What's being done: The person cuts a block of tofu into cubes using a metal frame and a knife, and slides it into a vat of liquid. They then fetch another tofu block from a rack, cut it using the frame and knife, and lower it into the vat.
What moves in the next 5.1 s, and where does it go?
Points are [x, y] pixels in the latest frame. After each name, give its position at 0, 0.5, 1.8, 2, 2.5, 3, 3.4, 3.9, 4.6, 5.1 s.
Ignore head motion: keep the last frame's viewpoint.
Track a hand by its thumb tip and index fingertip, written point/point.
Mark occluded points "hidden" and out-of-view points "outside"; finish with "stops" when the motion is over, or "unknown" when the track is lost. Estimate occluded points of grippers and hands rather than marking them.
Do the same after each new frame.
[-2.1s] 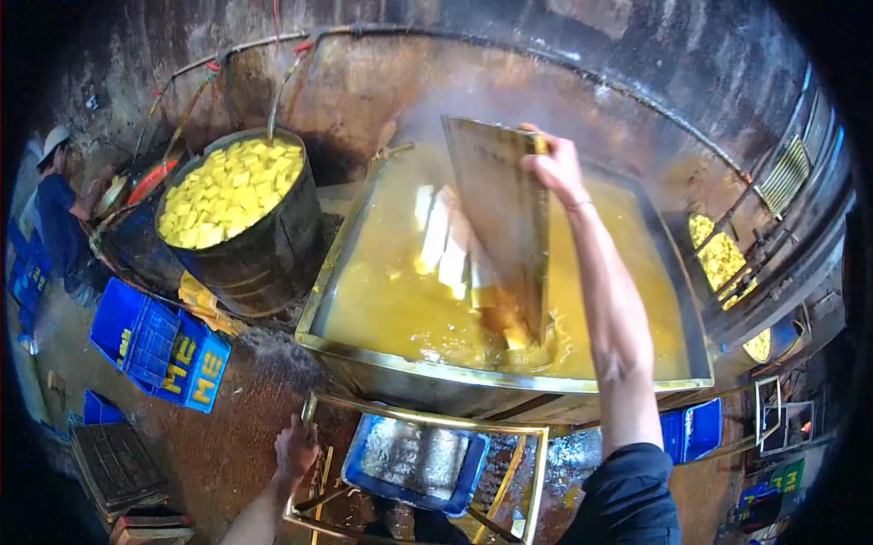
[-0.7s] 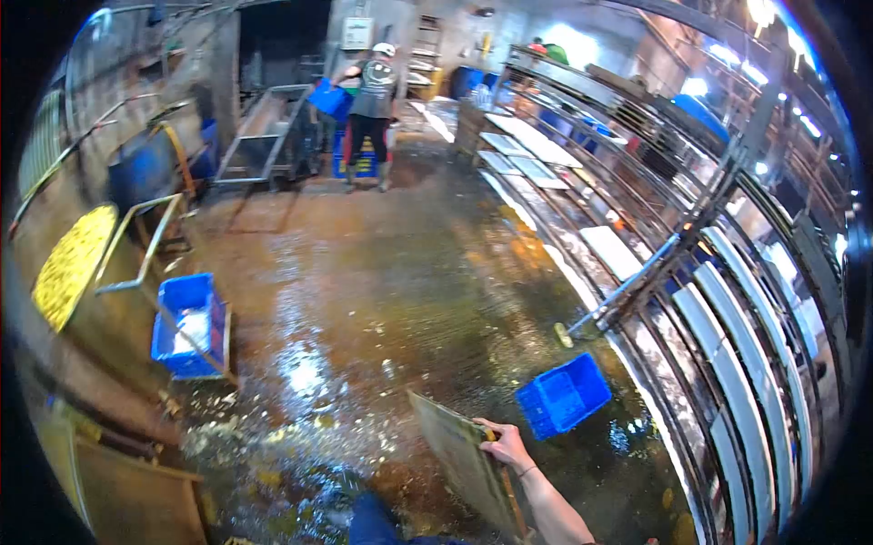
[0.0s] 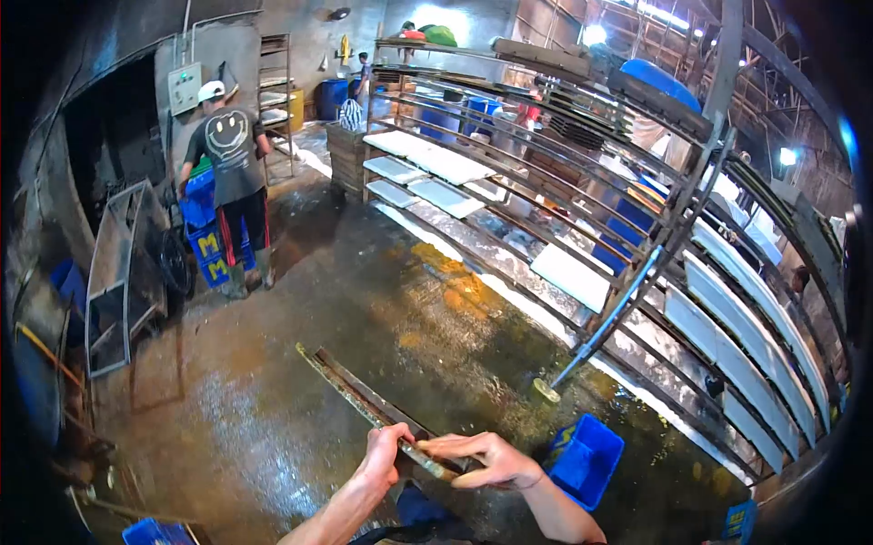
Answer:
brown wooden board: [382, 413] [386, 210] [459, 77] hidden hidden hidden hidden hidden hidden hidden
white tofu slab on a board: [450, 165] [450, 165] [450, 165] [450, 165] [455, 165] [456, 168] [438, 175] [434, 217] [524, 387] outside
left hand: [406, 431]/[410, 433] [330, 194]/[335, 196] [433, 77]/[434, 74] [422, 143]/[423, 143] [428, 159]/[428, 157] [426, 160]/[427, 158] [423, 164]/[424, 167] [460, 195]/[464, 206] [632, 325]/[640, 353] unknown
right hand: [457, 485]/[432, 450] [476, 272]/[470, 276] [497, 90]/[504, 88] [469, 165]/[472, 169] [471, 179]/[477, 182] [482, 183]/[484, 187] [464, 188]/[463, 193] [419, 238]/[421, 249] [381, 428]/[417, 434] unknown

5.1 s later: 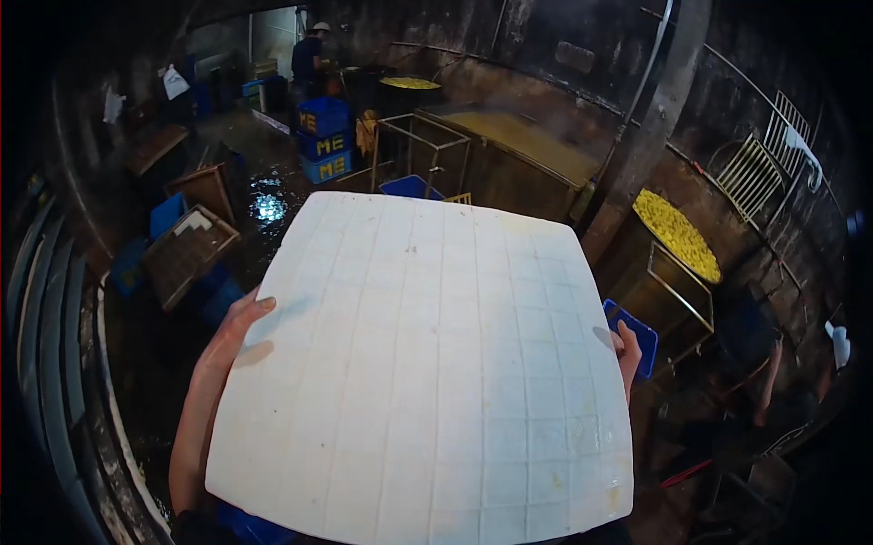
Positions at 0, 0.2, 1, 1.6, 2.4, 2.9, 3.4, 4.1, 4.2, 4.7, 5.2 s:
white tofu slab on a board: [430, 361] [402, 229] [426, 143] stops
black-handled knife: hidden hidden hidden hidden hidden [373, 115] [373, 118] [410, 137] [413, 139] [408, 154] [443, 127]
white tofu trimmings: hidden hidden hidden hidden hidden hidden [371, 124] [395, 134] [395, 140] [406, 155] hidden
left hand: [270, 300]/[284, 278] [313, 166]/[319, 164] [396, 107]/[397, 111] [405, 103]/[405, 108] [372, 113]/[365, 117] [365, 119]/[363, 116] [367, 115]/[365, 115] [400, 128]/[397, 132] [400, 133]/[399, 136] [399, 151]/[406, 153] [364, 123]/[363, 125]
right hand: [623, 320]/[606, 333] [559, 217]/[548, 230] [484, 135]/[479, 139] [465, 128]/[461, 133] [423, 172]/[430, 174] [372, 115]/[375, 115] [374, 119]/[376, 118] [410, 138]/[411, 136] [415, 140]/[415, 137] [410, 154]/[412, 154] [435, 129]/[438, 131]

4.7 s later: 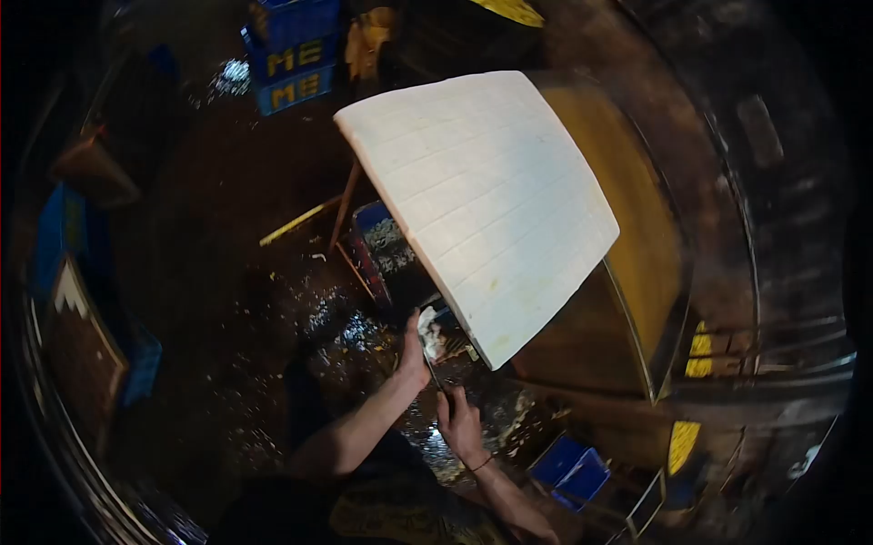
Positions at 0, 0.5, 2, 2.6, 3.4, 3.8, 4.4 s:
black-handled knife: [436, 379] [563, 371] [592, 288] [526, 360] [443, 366] [337, 309] [477, 69]
white tofu trimmings: [430, 334] hidden hidden [528, 346] [356, 183] [326, 235] hidden
left hand: [414, 304]/[432, 315] [331, 142]/[329, 140] [599, 275]/[599, 268] [543, 340]/[540, 328] [384, 169]/[391, 188] [334, 198]/[337, 225] [444, 71]/[443, 80]
right hand: [442, 395]/[447, 387] [542, 394]/[545, 387] [578, 302]/[587, 297] [511, 375]/[534, 367] [416, 396]/[449, 384] [301, 328]/[329, 330] [470, 75]/[474, 81]

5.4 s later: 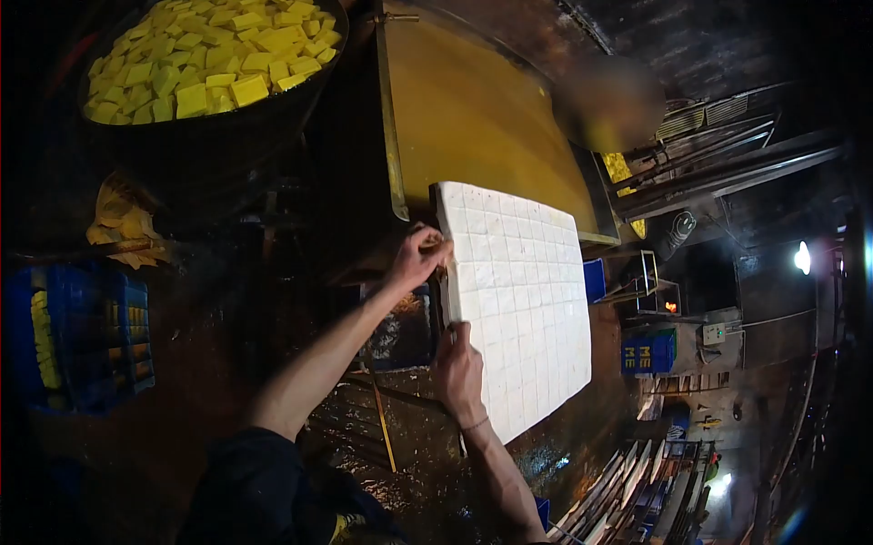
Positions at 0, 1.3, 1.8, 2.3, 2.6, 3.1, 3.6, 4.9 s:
black-handled knife: [450, 320] [533, 520] [531, 466] [566, 447] [660, 388] [607, 383] [591, 357] [595, 347]
yellow slatted metal cutting frame: [368, 422] [368, 422] [373, 440] [538, 465] [589, 392] [548, 350] [517, 312] [491, 303]
left hand: [450, 241]/[442, 238] [433, 404]/[413, 396] [379, 423]/[364, 415] [576, 503]/[567, 485] [507, 495]/[490, 494] [535, 419]/[523, 421] [499, 376]/[494, 367] [490, 453]/[480, 451]
right hand: [446, 333]/[452, 326] [531, 532]/[530, 527] [528, 480]/[527, 476] [558, 450]/[560, 442] [642, 399]/[635, 404] [600, 398]/[598, 386] [587, 370]/[588, 357] [582, 367]/[580, 356]

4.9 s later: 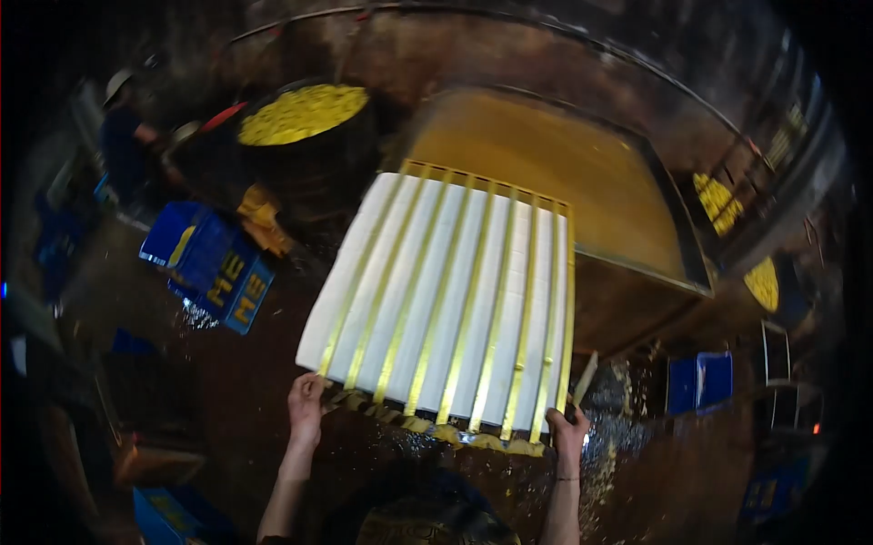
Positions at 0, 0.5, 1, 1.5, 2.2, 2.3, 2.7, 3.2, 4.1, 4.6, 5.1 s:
black-handled knife: [582, 386] [584, 387] [463, 449] [573, 303] [563, 353] [548, 396] [539, 183] [530, 339] [492, 182] [444, 385] [461, 172]
left hand: [317, 377]/[317, 374] [321, 377]/[321, 375] [412, 426]/[410, 404] [478, 341]/[475, 305] [462, 330]/[464, 289] [463, 330]/[464, 289] [464, 325]/[464, 286] [464, 329]/[464, 289] [462, 322]/[464, 287] [449, 295]/[446, 269] [374, 247]/[375, 226]
right hand: [550, 408]/[557, 393] [554, 408]/[555, 404] [492, 464]/[486, 444] [576, 297]/[575, 295] [554, 344]/[557, 344] [547, 387]/[550, 384] [533, 181]/[537, 182] [513, 330]/[519, 337] [480, 183]/[486, 186] [436, 375]/[443, 376] [455, 171]/[458, 171]

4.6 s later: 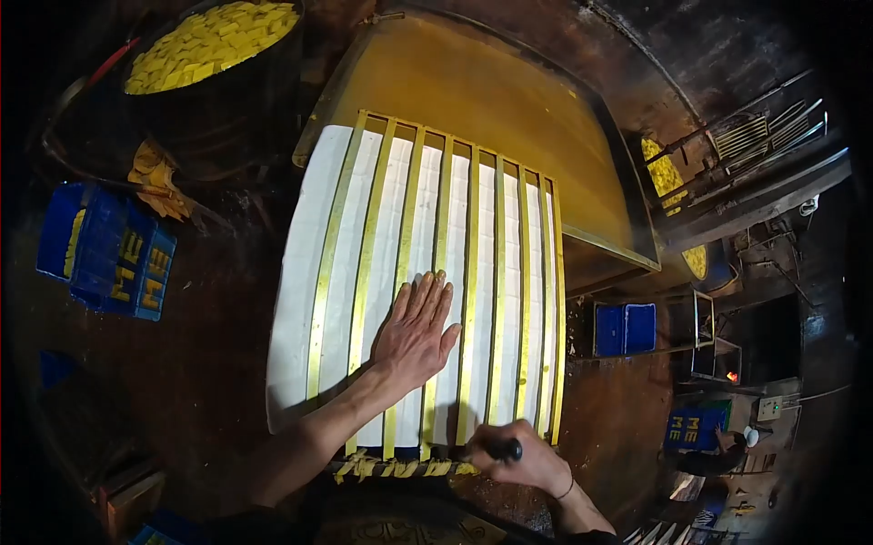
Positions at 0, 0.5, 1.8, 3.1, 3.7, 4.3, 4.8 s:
black-handled knife: [488, 450] [458, 141] [399, 182] [300, 332] [481, 212] [582, 81] [279, 459]
yellow slatted metal cutting frame: [436, 286] [436, 286] [436, 286] [436, 286] [430, 291] [446, 228] [261, 409]
left hand: [456, 324]/[445, 284] [336, 253]/[332, 218] [332, 256]/[329, 218] [322, 355]/[270, 287] [325, 489]/[305, 446] [374, 486]/[370, 467] [264, 516]/[261, 505]
right hand: [478, 441]/[481, 435] [450, 140]/[452, 139] [377, 186]/[388, 186] [290, 321]/[301, 321] [471, 224]/[477, 225] [567, 92]/[571, 92] [270, 477]/[285, 467]

